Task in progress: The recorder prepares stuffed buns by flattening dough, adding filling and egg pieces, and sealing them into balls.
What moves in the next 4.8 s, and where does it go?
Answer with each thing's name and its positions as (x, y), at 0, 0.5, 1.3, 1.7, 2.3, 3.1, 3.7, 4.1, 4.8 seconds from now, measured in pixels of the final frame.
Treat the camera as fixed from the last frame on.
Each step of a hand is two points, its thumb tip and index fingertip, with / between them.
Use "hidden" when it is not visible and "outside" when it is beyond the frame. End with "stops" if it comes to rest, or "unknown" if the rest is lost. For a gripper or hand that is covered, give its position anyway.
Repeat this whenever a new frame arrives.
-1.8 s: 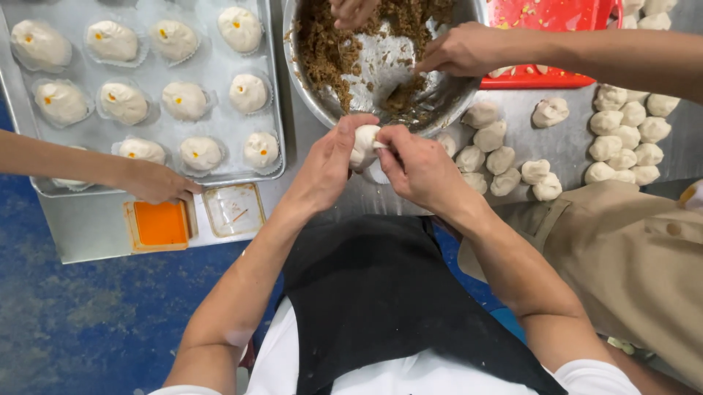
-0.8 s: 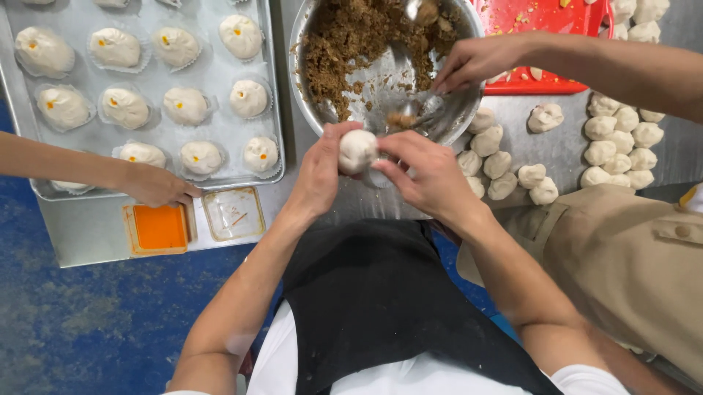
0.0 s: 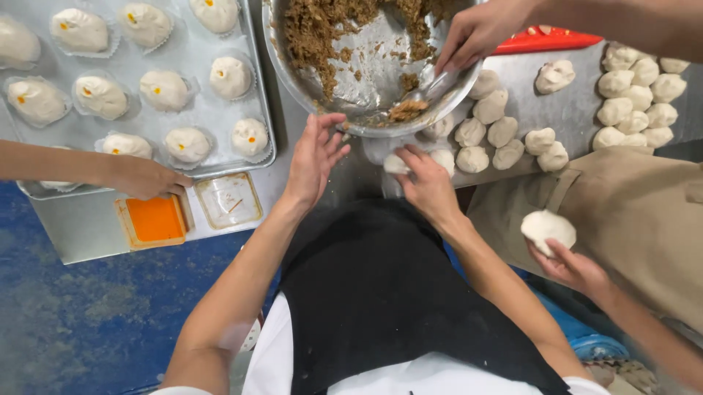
pleated white bun: (398, 163) (368, 165) (389, 180) stops
dough piece for stuffed bun: (484, 83) (484, 83) (487, 88) (493, 112) (381, 187) (364, 212) (335, 175) (276, 134) (299, 110)
metal spoon: (424, 97) (424, 97) (424, 97) (424, 97) (424, 97) (424, 97) (424, 49) (403, 61) (356, 87)
left hand: (308, 121)/(339, 119) (320, 145)/(340, 144) (348, 137)/(373, 145) (329, 140)/(368, 142) (355, 108)/(408, 79) (367, 216)/(368, 208) (335, 167)/(348, 172) (285, 138)/(292, 128) (284, 101)/(307, 95)
right hand: (394, 176)/(397, 149) (369, 177)/(368, 150) (492, 88)/(507, 68) (504, 108)/(508, 105) (321, 111)/(365, 48) (367, 197)/(367, 183) (446, 40)/(446, 28) (395, 47)/(394, 38) (385, 114)/(372, 96)

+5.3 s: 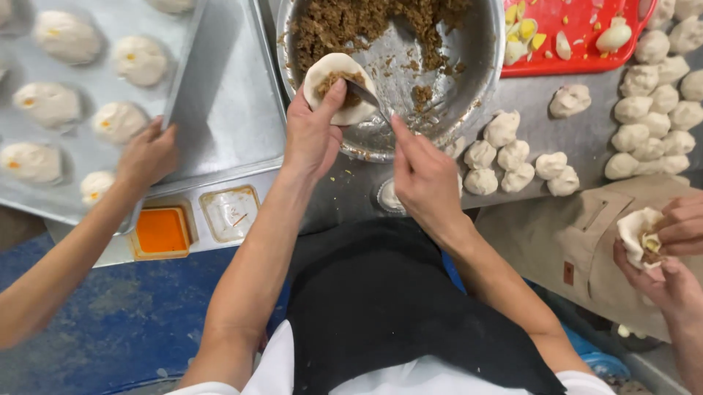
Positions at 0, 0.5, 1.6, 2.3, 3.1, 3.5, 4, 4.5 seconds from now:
dough piece for stuffed bun: (339, 89) (330, 96) (280, 94) (297, 88) (310, 98) (319, 121) (334, 147) (310, 145)
metal spoon: (368, 97) (402, 90) (373, 110) (368, 110) (354, 109) (408, 98) (415, 76) (415, 76)
large steel bowl of filling: (391, 55) (391, 55) (391, 55) (391, 55) (391, 55) (391, 55) (399, 46) (377, 47)
left hand: (337, 85)/(341, 72) (318, 92)/(325, 76) (267, 84)/(277, 76) (290, 85)/(298, 72) (322, 99)/(306, 76) (298, 108)/(306, 91) (323, 131)/(338, 128) (294, 133)/(308, 125)
right hand: (402, 143)/(399, 109) (420, 130)/(421, 102) (395, 124)/(385, 111) (389, 148)/(382, 116) (389, 151)/(380, 118) (429, 120)/(427, 99) (480, 93)/(461, 105) (499, 73)/(485, 77)

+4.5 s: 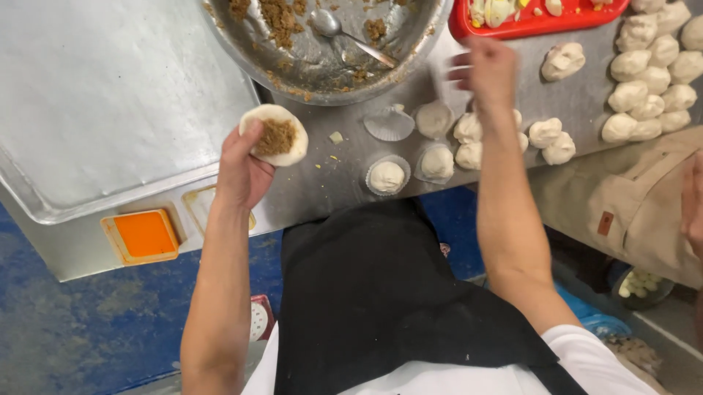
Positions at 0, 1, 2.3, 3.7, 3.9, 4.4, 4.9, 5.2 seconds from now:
dough piece for stuffed bun: (274, 135) (330, 143) (349, 116) (331, 118) (336, 114) (345, 109) (339, 101) (352, 103)
boiled egg white wedge: hidden (491, 17) (349, 119) (331, 121) (336, 117) (343, 115) (339, 106) (352, 109)
egg yolk bits: hidden hidden hidden outside outside (357, 95) (350, 83) (364, 86)
left hand: (253, 123)/(270, 113) (319, 132)/(335, 122) (331, 115)/(352, 95) (321, 125)/(330, 100) (324, 119)/(333, 92) (328, 116)/(344, 85) (327, 110)/(340, 79) (339, 112)/(350, 80)
right hand: (474, 36)/(461, 41) (486, 18)/(504, 13) (391, 136)/(389, 127) (501, 8)/outside (508, 6)/outside (368, 111)/(367, 75) (375, 120)/(372, 99) (383, 119)/(394, 84)

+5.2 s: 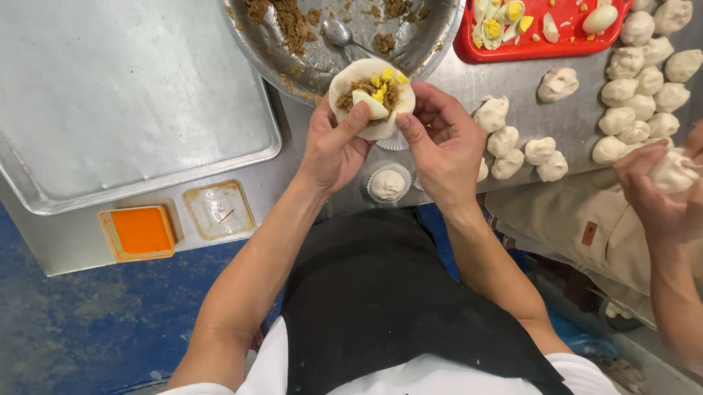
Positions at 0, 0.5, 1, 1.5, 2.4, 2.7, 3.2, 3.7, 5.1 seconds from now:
dough piece for stuffed bun: (371, 99) (377, 109) (378, 126) (387, 150) (382, 129) (378, 126) (387, 130) (381, 129) (363, 131)
egg yolk bits: (383, 83) (395, 101) (383, 121) (388, 141) hidden hidden hidden hidden hidden
left hand: (359, 106)/(370, 78) (379, 120)/(384, 86) (387, 132)/(394, 98) (393, 148)/(407, 120) (380, 130)/(383, 101) (369, 139)/(378, 96) (368, 131)/(378, 101) (351, 128)/(369, 105) (327, 104)/(372, 103)
right hand: (401, 116)/(412, 83) (407, 120)/(412, 101) (403, 138)/(400, 127) (409, 157)/(410, 144) (392, 150)/(393, 127) (386, 145)/(391, 124) (385, 149)/(391, 132) (390, 137)/(396, 123) (380, 139)/(386, 126)

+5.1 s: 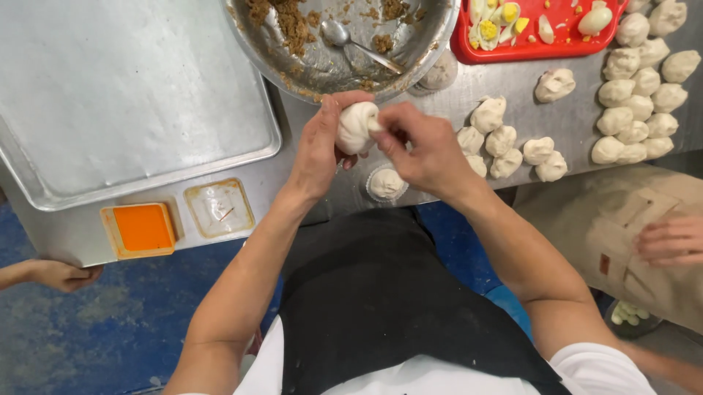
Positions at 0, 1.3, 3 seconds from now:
dough piece for stuffed bun: (358, 127) (361, 132) (311, 102)
large steel bowl of filling: (342, 16) (342, 16) outside
left hand: (321, 99)/(367, 99) (334, 116)/(367, 109) (254, 73)/(312, 78)
right hand: (375, 135)/(381, 122) (373, 137)/(386, 122) outside

